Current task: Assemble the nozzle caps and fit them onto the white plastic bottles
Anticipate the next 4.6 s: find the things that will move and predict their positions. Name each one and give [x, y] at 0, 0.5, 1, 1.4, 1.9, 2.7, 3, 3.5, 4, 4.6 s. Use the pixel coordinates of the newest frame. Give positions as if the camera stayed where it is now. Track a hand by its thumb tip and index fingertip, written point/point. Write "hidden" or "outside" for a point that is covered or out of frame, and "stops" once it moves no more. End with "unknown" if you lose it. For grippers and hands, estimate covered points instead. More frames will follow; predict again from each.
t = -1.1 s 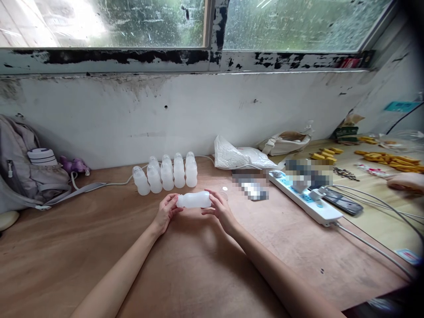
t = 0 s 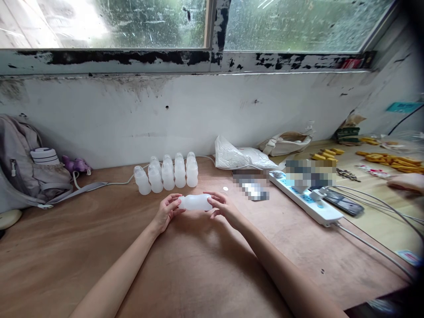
white plastic bottle with nozzle: [196, 202] [195, 202] [198, 204] [201, 209] [205, 223] [194, 203] [190, 201] [183, 209] [183, 208] [185, 210]
clear plastic cap: [225, 192] [225, 192] [225, 192] [225, 192] [225, 192] [225, 192] [225, 192] [225, 193] [206, 200] [203, 208]
left hand: [181, 200]/[182, 196] [183, 202]/[182, 195] [186, 205]/[186, 197] [194, 224]/[196, 209] [191, 239]/[194, 234] [179, 202]/[179, 188] [188, 197]/[185, 192] [193, 214]/[188, 200] stops
right hand: [208, 198]/[204, 194] [208, 201]/[204, 193] [207, 202]/[206, 198] [209, 203]/[209, 202] [211, 220]/[206, 211] [208, 199]/[202, 200] [197, 213]/[198, 199] [222, 194]/[222, 184] [210, 197]/[208, 194] [204, 201]/[204, 205]

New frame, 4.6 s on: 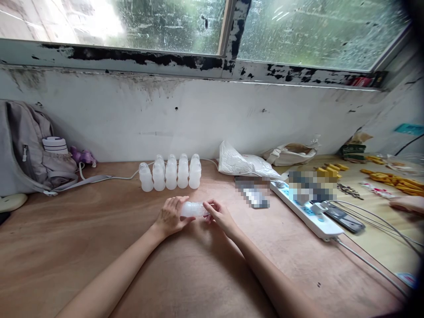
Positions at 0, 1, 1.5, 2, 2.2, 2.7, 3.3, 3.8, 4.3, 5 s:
white plastic bottle with nozzle: [186, 209] [186, 214] [185, 215] [188, 220] [189, 221] [192, 225] [194, 209] [191, 205] [196, 206] [205, 167]
clear plastic cap: [204, 209] [204, 211] [204, 213] [207, 219] [211, 222] [214, 227] [203, 202] [193, 193] [198, 194] [206, 158]
left hand: [192, 217]/[189, 200] [191, 223]/[191, 204] [191, 224]/[191, 205] [193, 229]/[196, 209] [195, 232]/[199, 211] [199, 238]/[203, 215] [199, 217]/[192, 202] [193, 216]/[187, 206] [194, 223]/[187, 208] [162, 212]/[164, 206]
right hand: [205, 202]/[204, 207] [205, 206]/[204, 208] [204, 207]/[204, 209] [204, 211]/[204, 213] [208, 203]/[203, 213] [208, 205]/[205, 215] [212, 204]/[208, 202] [198, 215]/[195, 202] [194, 216]/[197, 205] [202, 174]/[204, 169]

